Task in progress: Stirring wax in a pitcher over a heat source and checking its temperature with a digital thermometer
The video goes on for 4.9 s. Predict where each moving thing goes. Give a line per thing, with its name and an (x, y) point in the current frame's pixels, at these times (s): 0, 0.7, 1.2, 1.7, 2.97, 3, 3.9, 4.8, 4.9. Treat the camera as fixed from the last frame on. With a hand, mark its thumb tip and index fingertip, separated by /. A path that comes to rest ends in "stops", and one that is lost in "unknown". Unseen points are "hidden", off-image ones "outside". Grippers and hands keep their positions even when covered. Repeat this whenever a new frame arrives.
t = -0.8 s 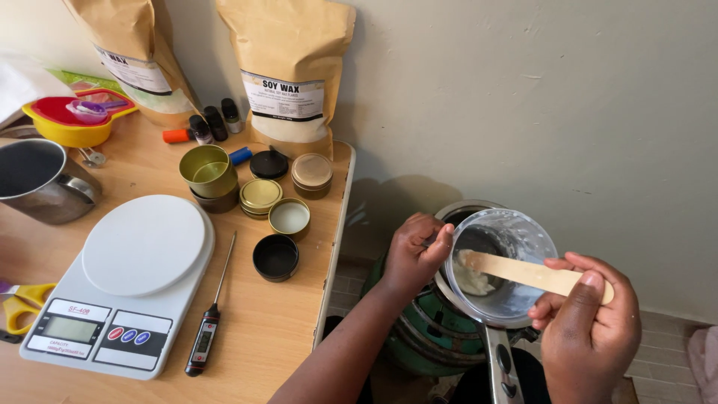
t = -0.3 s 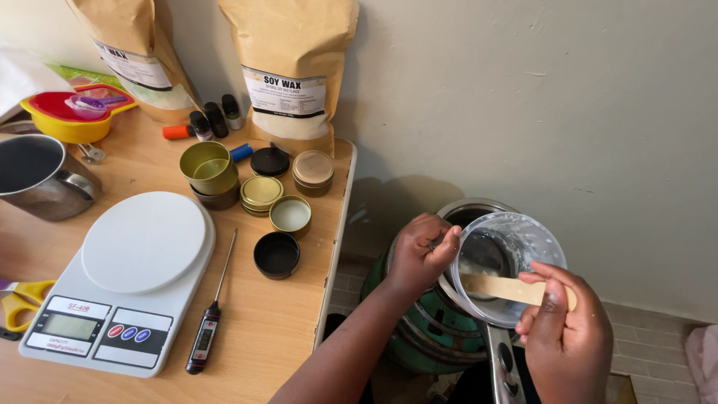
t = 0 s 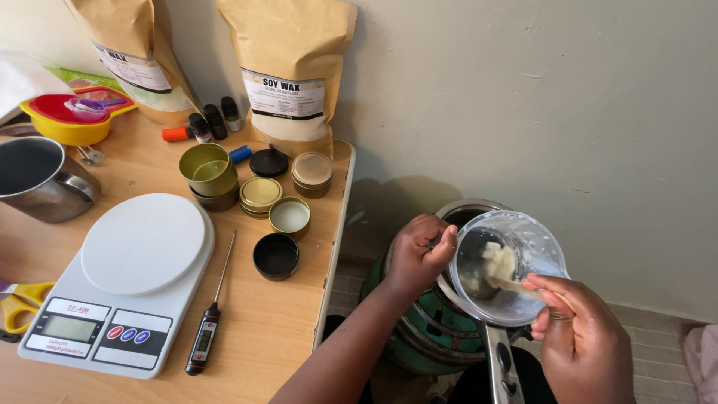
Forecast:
wooden stirring stick: (525, 291) (546, 278) (522, 288) (555, 293) (570, 301) (573, 299) (523, 284) (541, 285) (540, 275)
right hand: (562, 307)/(532, 280) (591, 290)/(570, 285) (565, 285)/(530, 288) (609, 289)/(582, 293) (612, 290)/(585, 295) (618, 288)/(591, 292) (554, 300)/(526, 288) (593, 286)/(567, 282) (600, 285)/(574, 273)

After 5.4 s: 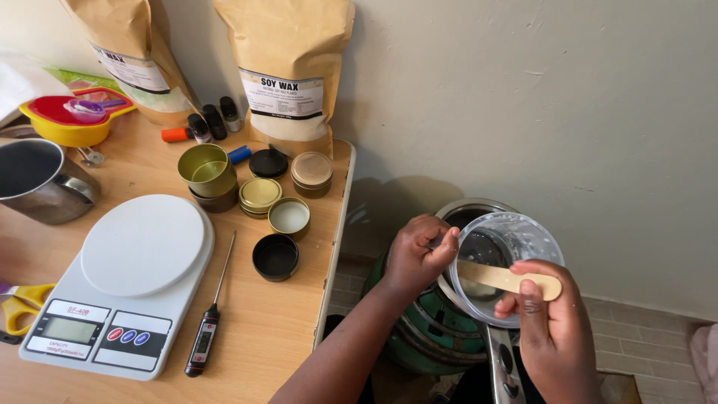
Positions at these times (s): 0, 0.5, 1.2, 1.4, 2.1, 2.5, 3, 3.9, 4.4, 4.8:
wooden stirring stick: (506, 279) (523, 282) (548, 278) (530, 278) (544, 303) (578, 302) (519, 301) (551, 282) (515, 289) (531, 287)
right hand: (531, 283)/(517, 269) (551, 312)/(510, 289) (583, 292)/(575, 293) (567, 290)/(552, 286) (585, 292)/(568, 302) (629, 300)/(616, 308) (541, 306)/(526, 298) (586, 291)/(569, 284) (541, 294)/(520, 288) (577, 289)/(554, 283)

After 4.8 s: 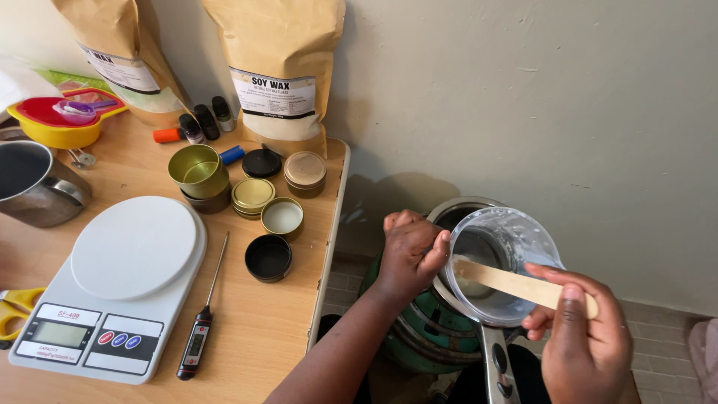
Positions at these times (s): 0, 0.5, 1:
wooden stirring stick: (525, 287) (522, 287) (518, 268)
right hand: (571, 289)/(548, 283) (551, 293)/(519, 283) (545, 295)/(527, 282)

